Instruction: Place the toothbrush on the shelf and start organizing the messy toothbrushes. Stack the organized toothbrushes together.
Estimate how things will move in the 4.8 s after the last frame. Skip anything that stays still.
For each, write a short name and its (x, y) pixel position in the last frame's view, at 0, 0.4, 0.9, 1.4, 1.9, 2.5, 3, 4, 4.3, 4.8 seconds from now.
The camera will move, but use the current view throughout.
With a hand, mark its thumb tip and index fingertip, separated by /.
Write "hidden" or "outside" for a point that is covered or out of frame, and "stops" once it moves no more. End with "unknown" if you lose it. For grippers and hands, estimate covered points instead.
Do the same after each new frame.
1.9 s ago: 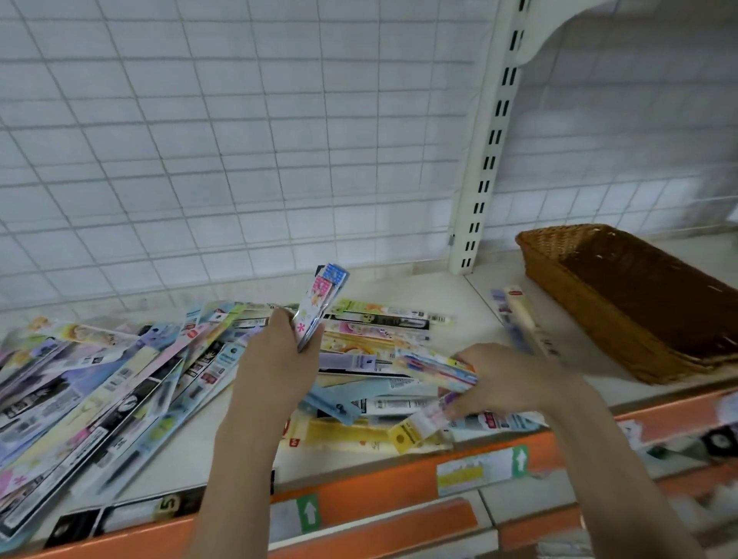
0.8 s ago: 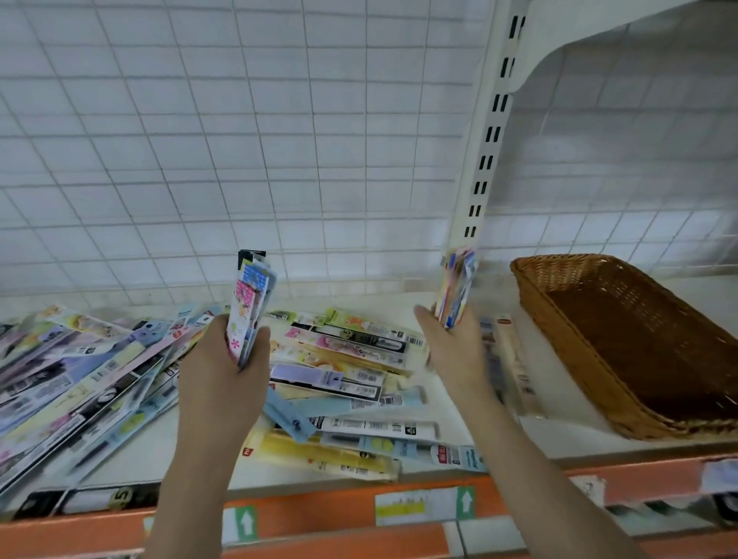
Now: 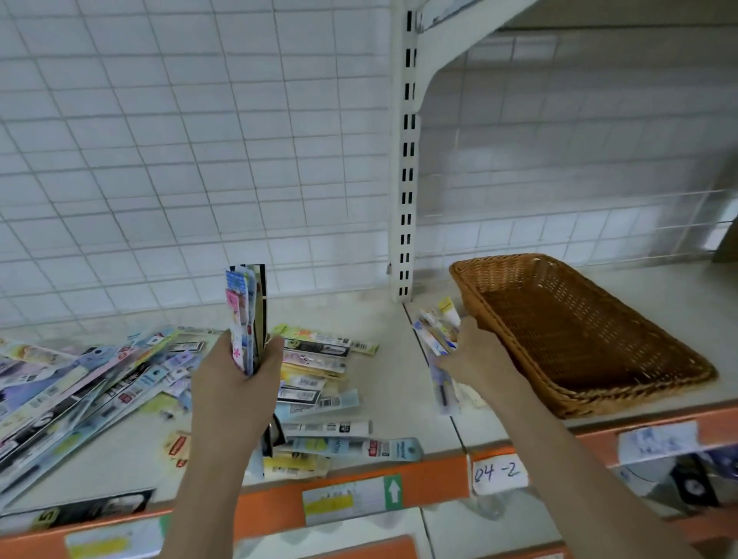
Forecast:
bunch of pink, blue and black toothbrush packs: (247, 323) (267, 324) (364, 264) (387, 294) (421, 358) (405, 354) (405, 365) stops
bunch of multicolored toothbrush packs: (441, 334) (443, 336) (454, 344) (454, 341) (459, 338) (467, 358) stops
bunch of green, yellow and black toothbrush packs: (323, 342) (323, 342) (323, 342) (323, 342) (323, 342) (323, 342) (273, 335) (294, 306) (291, 342) (275, 327)
left hand: (275, 332)/(269, 351) (297, 331)/(287, 361) (393, 273)/(390, 282) (417, 322)/(403, 325) (433, 334)/(410, 350) (311, 353)/(311, 347) (121, 374)/(129, 373) (113, 385)/(123, 384) (112, 383)/(121, 382) (108, 380)/(118, 383)
right hand: (432, 357)/(460, 335) (436, 334)/(453, 339) (474, 356)/(465, 346) (468, 366)/(464, 355) (468, 369)/(464, 366) (409, 339)/(402, 333) (292, 334)/(292, 333) (307, 302)/(320, 306) (290, 323)/(308, 330) (259, 345)/(288, 322)

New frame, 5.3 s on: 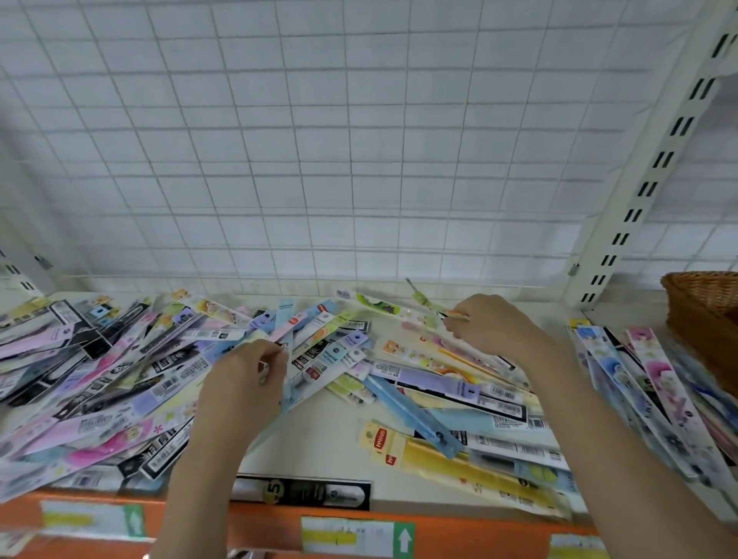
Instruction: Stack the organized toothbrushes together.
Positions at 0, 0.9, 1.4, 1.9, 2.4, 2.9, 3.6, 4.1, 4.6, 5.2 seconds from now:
bunch of green, yellow and black toothbrush packs: (436, 309) (461, 315) (444, 325) (447, 323) (447, 315) (464, 322) (379, 286) (376, 275) (449, 296) (437, 326)
slim bunch of pink, black and light blue toothbrush packs: hidden hidden (270, 339) (281, 325) (289, 291) (305, 279) (271, 227) (267, 302) (306, 320) (288, 357)
left hand: (281, 350)/(282, 354) (284, 352)/(287, 349) (240, 362)/(240, 360) (243, 333)/(243, 341) (304, 315)/(265, 324) (300, 306)/(291, 323) (264, 244)/(276, 257) (268, 315)/(256, 344) (299, 342)/(289, 356) (290, 402)/(268, 394)
right hand: (447, 319)/(462, 340) (446, 332)/(467, 329) (461, 340)/(475, 354) (459, 335)/(473, 347) (452, 323)/(462, 326) (470, 330)/(484, 348) (388, 295)/(400, 298) (396, 283)/(398, 293) (447, 316)/(449, 324) (440, 342)/(431, 334)

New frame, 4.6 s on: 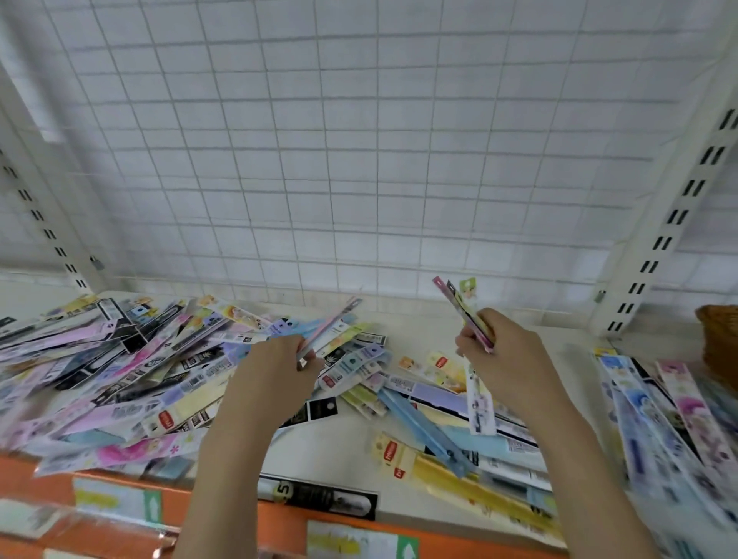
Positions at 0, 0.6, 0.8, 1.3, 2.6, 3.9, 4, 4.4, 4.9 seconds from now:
bunch of green, yellow and black toothbrush packs: (466, 313) (452, 342) (449, 338) (471, 338) (437, 355) (456, 354) (458, 363) (455, 376) (494, 363)
slim bunch of pink, black and light blue toothbrush packs: (325, 328) (306, 363) (303, 365) (337, 330) (314, 359) (322, 334) (333, 338) (327, 350) (348, 344)
left hand: (318, 349)/(307, 362) (305, 407)/(285, 398) (295, 395)/(272, 406) (318, 346)/(318, 347) (304, 374)/(301, 381) (327, 372)/(316, 372) (330, 376)/(330, 375) (323, 385)/(303, 313) (334, 364)/(333, 335)
right hand: (463, 334)/(465, 342) (455, 359)/(446, 351) (454, 355)/(446, 338) (472, 352)/(492, 378) (448, 366)/(464, 370) (447, 371)/(474, 374) (447, 392)/(480, 393) (451, 398)/(484, 403) (506, 379)/(527, 395)

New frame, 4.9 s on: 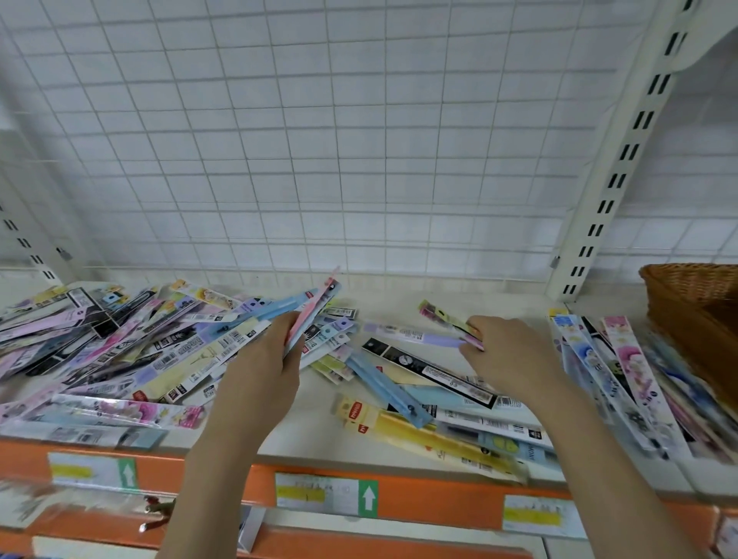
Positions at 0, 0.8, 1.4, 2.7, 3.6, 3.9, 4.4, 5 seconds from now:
bunch of green, yellow and black toothbrush packs: (452, 325) (439, 262) (457, 270) (452, 326) (435, 349) (445, 345) (448, 338) (443, 351)
slim bunch of pink, black and light blue toothbrush packs: (311, 313) (296, 321) (335, 313) (392, 335) (311, 302) (317, 296) (337, 302) (322, 309)
left hand: (298, 331)/(297, 306) (290, 333)/(281, 353) (327, 330)/(317, 341) (400, 357)/(350, 332) (309, 337)/(304, 352) (316, 324)/(328, 332) (329, 326)/(340, 333) (316, 333)/(324, 343)
right hand: (464, 340)/(481, 352) (439, 282)/(448, 234) (445, 296)/(460, 281) (457, 337)/(480, 346) (442, 382)/(459, 368) (458, 359)/(479, 362) (472, 359)/(457, 338) (444, 380)/(460, 370)

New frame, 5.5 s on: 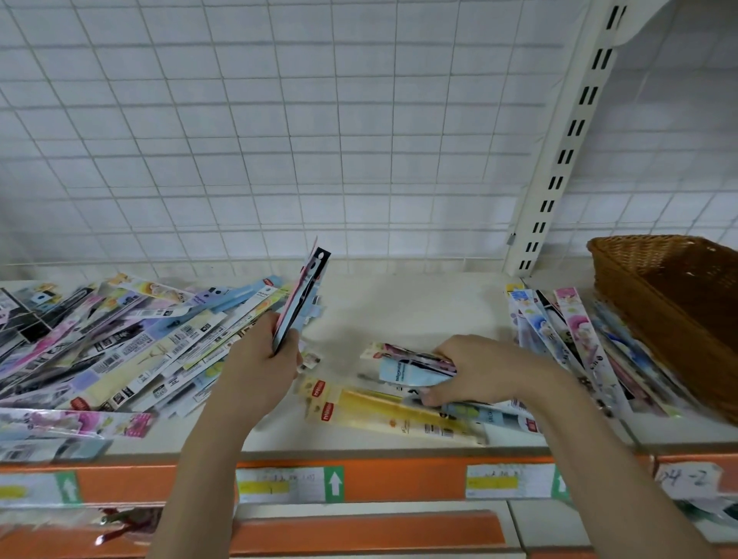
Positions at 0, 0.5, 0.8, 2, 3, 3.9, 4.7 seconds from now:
bunch of green, yellow and black toothbrush packs: (413, 363) (397, 332) (409, 367) (388, 247) (324, 365) (243, 188) (275, 240)
slim bunch of pink, black and light blue toothbrush packs: (300, 300) (273, 304) (279, 309) (276, 278) (242, 296) (125, 262) (144, 260)
left hand: (291, 324)/(298, 338) (269, 329)/(276, 342) (273, 331)/(281, 340) (270, 305)/(277, 320) (236, 321)/(245, 327) (132, 289)/(145, 291) (169, 282)/(148, 306)
right hand: (413, 401)/(434, 385) (405, 365)/(425, 350) (415, 403)/(436, 376) (392, 295)/(391, 260) (359, 412)/(379, 382) (347, 217)/(350, 207) (354, 286)/(366, 282)

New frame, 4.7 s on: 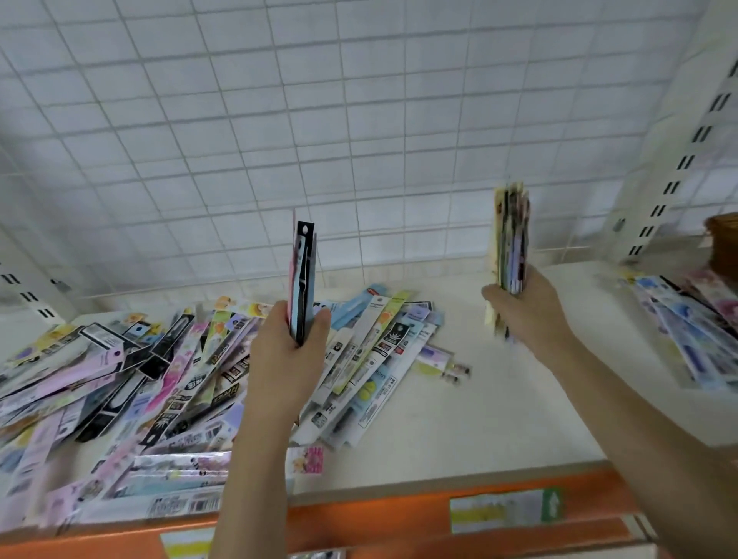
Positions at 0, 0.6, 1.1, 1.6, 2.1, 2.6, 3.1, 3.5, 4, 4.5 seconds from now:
bunch of green, yellow and black toothbrush packs: (510, 251) (662, 277) (718, 306) (735, 288) (658, 304) stops
slim bunch of pink, black and light blue toothbrush packs: (301, 282) (377, 261) (442, 273) (417, 269) (319, 326) (335, 328) (336, 282) (283, 254) (280, 231) (276, 238)
left hand: (325, 304)/(313, 331) (394, 284)/(387, 309) (460, 296)/(455, 319) (431, 297)/(425, 324) (330, 353)/(312, 367) (337, 359)/(316, 367) (342, 309)/(345, 327) (325, 301)/(336, 281) (312, 261)/(320, 267) (327, 274)/(328, 293)
right hand: (490, 290)/(498, 284) (623, 314)/(656, 295) (631, 315)/(643, 283) (602, 304)/(616, 285) (478, 320)/(480, 306) (483, 333)/(486, 336) (485, 329)/(485, 334) (484, 332)/(485, 322) stops

